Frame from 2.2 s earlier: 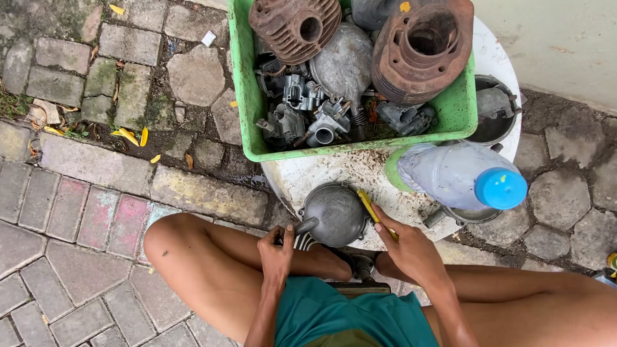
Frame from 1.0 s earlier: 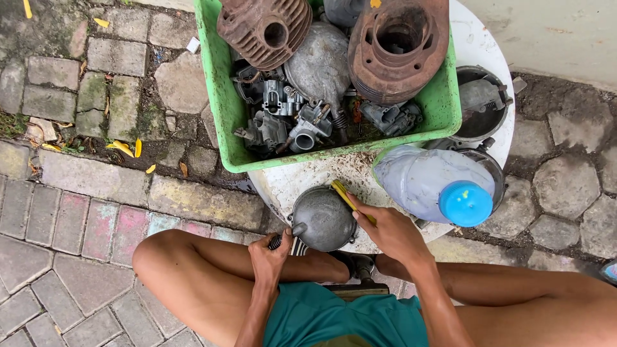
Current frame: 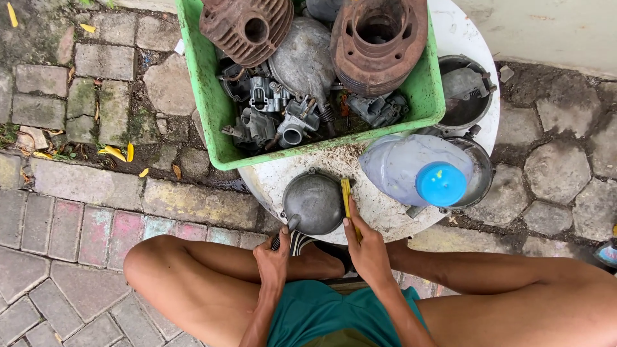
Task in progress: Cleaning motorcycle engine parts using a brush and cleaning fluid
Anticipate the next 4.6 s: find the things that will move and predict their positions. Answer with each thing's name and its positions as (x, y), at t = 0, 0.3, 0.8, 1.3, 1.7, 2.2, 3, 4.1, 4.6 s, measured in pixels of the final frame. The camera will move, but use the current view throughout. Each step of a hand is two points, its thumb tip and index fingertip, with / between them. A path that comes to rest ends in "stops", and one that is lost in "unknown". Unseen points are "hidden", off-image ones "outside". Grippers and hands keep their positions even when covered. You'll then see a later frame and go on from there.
yellow wire brush: (355, 226) (356, 232) (348, 246) (343, 252) (336, 242) (341, 214) (351, 245) (366, 210) (376, 214)
round grey metal cover with spring stem: (313, 203) (313, 202) (312, 199) (313, 194) (307, 190) (305, 190) (308, 190) stops
left hand: (285, 228)/(280, 257) (285, 227)/(280, 256) (284, 227)/(278, 257) (293, 229)/(295, 256) (300, 233)/(297, 229) (299, 234)/(303, 230) (298, 234)/(309, 245) (298, 231)/(302, 260) (298, 231)/(302, 256)
right hand: (344, 223)/(349, 196) (346, 230)/(351, 202) (341, 244)/(349, 217) (336, 252)/(346, 225) (329, 241)/(343, 215) (335, 211)/(347, 187) (349, 251)/(326, 230) (339, 223)/(348, 201) (347, 222)/(360, 202)

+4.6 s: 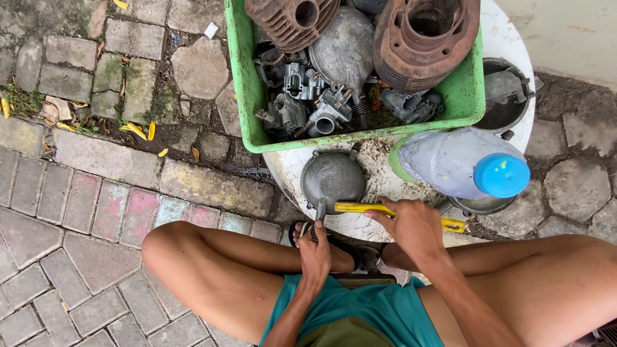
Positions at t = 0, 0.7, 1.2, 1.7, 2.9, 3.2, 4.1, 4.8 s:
yellow wire brush: (399, 211) (363, 234) (360, 240) (366, 228) (374, 226) (396, 223) (402, 206) (388, 207)
round grey metal cover with spring stem: (334, 181) (336, 173) (335, 172) (330, 168) (327, 185) (336, 187) (349, 202) (334, 193)
left hand: (318, 221)/(319, 247) (319, 228)/(321, 230) (324, 231)/(316, 220) (317, 225)/(319, 217) (312, 228)/(313, 256) (331, 239)/(306, 256) (345, 258)/(314, 270) (319, 242)/(302, 265)
right hand: (370, 217)/(383, 198) (335, 234)/(353, 228) (333, 234)/(346, 239) (341, 223)/(355, 232) (358, 232)/(369, 231) (388, 231)/(386, 211) (394, 212)/(398, 187) (380, 211)/(385, 187)

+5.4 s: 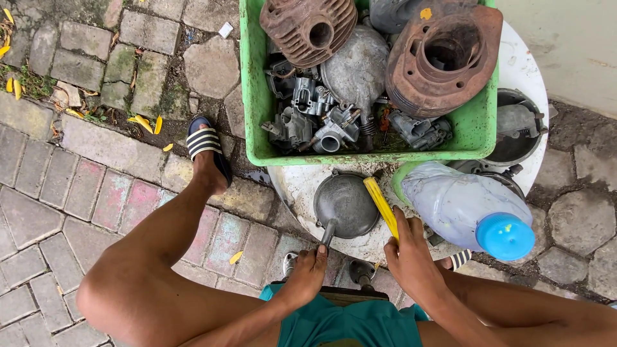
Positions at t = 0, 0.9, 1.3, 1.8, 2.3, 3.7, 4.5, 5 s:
blue-capped plastic bottle of green fluid: (457, 203) (457, 203) (450, 209) (530, 219) (464, 303) (448, 304) (459, 308) (467, 334)
left hand: (322, 247)/(326, 262) (362, 248)/(360, 223) (406, 242)/(404, 175) (363, 248)/(375, 206) (395, 311)/(392, 270) (389, 290)/(400, 286) (386, 286)/(400, 284) (383, 288)/(394, 294)
right hand: (390, 243)/(396, 207) (509, 228)/(532, 220) (428, 207)/(446, 175) (556, 255)/(577, 231) (434, 289)/(448, 243) (399, 264)/(413, 241) (413, 269)/(423, 242) (425, 296)/(432, 274)

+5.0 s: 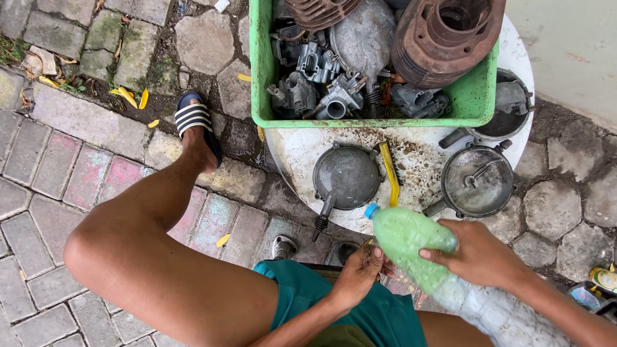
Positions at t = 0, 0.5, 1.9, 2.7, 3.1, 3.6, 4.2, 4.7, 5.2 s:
yellow wire brush: (395, 188) (395, 188) (395, 188) (395, 188) (397, 189) (375, 207) (364, 211) (363, 203) (357, 185)
blue-capped plastic bottle of green fluid: (461, 287) (456, 278) (434, 241) (474, 149) (473, 155) stops
left hand: (379, 252)/(388, 260) (374, 250)/(385, 258) (399, 238)/(396, 225) (421, 149)/(439, 113) (355, 165)/(342, 150) (327, 222)/(307, 207) (328, 210)/(323, 218) stops
right hand: (421, 256)/(426, 238) (419, 248)/(425, 230) (442, 258)/(454, 230) (468, 163)/(562, 144) (381, 211)/(395, 197) (374, 221)/(379, 194) (361, 232)/(363, 198) (351, 208)/(366, 198) (343, 185)/(357, 175)

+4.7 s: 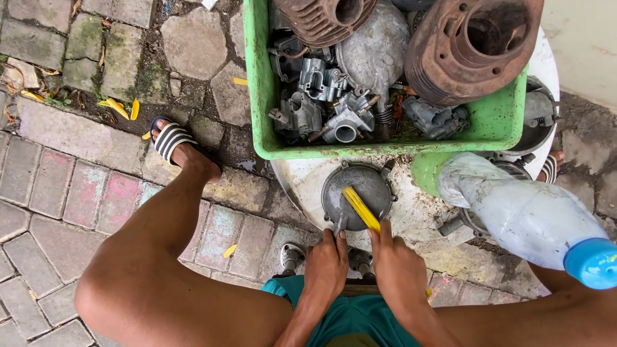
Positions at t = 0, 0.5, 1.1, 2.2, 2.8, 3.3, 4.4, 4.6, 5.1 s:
yellow wire brush: (382, 234) (375, 216) (385, 235) (390, 252) (406, 214) (395, 252) (388, 249) (393, 226) (373, 213)
right hand: (368, 237)/(382, 224) (359, 215)/(373, 201) (366, 234)/(376, 214) (375, 253)/(385, 238) (398, 210)/(399, 212) (380, 254)/(391, 241) (367, 245)/(381, 231) (369, 224)/(382, 209) (352, 208)/(373, 194)

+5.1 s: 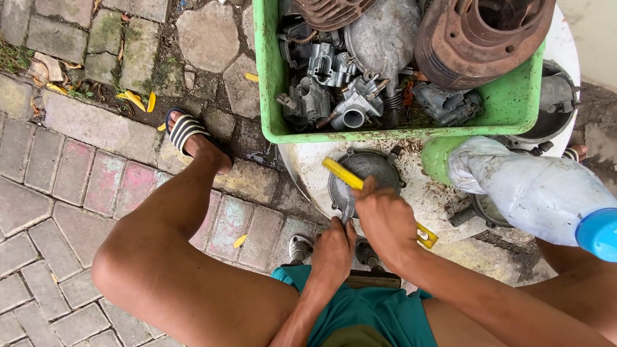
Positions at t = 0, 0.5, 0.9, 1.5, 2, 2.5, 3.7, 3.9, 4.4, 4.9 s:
yellow wire brush: (378, 198) (379, 219) (386, 212) (391, 224) (406, 206) (394, 225) (370, 258) (389, 229) (387, 223) (392, 208)
left hand: (351, 223)/(346, 234) (354, 223)/(346, 234) (351, 223)/(347, 234) (351, 223)/(346, 234) (344, 232)/(346, 230) stops
right hand: (357, 194)/(379, 180) (369, 211)/(377, 213) (374, 211)/(372, 198) (374, 229)/(381, 206) (384, 205)/(399, 188) (372, 224)/(382, 208) (358, 255)/(358, 263) (367, 229)/(385, 217) (368, 223)/(378, 206) (369, 208)/(382, 190)

